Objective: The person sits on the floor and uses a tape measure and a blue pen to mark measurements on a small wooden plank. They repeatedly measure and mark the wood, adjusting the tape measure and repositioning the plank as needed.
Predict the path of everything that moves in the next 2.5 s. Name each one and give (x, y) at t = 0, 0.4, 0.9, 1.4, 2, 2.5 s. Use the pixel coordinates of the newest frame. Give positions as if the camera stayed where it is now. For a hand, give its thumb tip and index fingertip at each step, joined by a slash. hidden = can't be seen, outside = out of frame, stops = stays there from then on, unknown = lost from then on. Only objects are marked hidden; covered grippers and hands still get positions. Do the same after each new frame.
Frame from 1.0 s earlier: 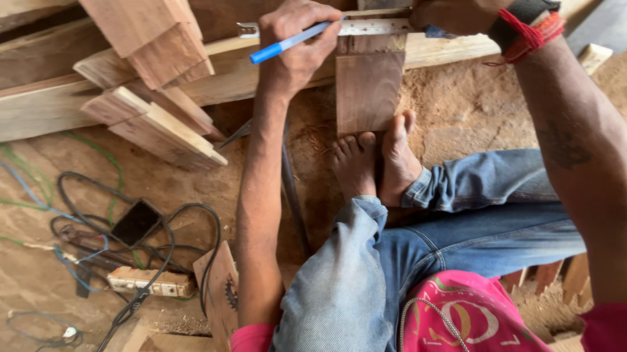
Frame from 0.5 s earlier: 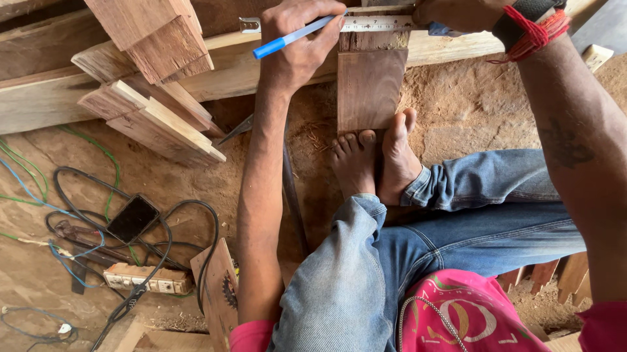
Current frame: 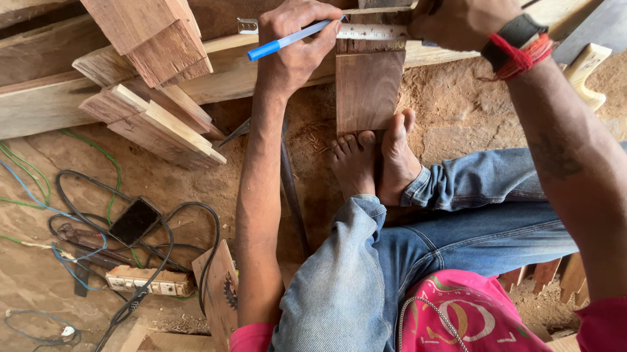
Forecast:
blue ballpoint pen: (291, 38) (294, 40) (272, 51) (276, 104) (340, 73) (296, 63)
white tape measure: (397, 32) (397, 41) (400, 46) (463, 104) stops
hand saw with pale wooden handle: (594, 45) (594, 45) (594, 45) (594, 45) (589, 56) (602, 60)
left hand: (337, 20)/(337, 14) (339, 21)/(339, 15) (318, 28)/(320, 14) (308, 62)/(307, 45) (357, 47)/(349, 37) (309, 28)/(306, 35)
right hand: (411, 22)/(414, 9) (411, 32)/(419, 28) (409, 40)/(420, 27) (565, 62)/(603, 35) (599, 32)/(622, 27) (625, 45)/(614, 36)

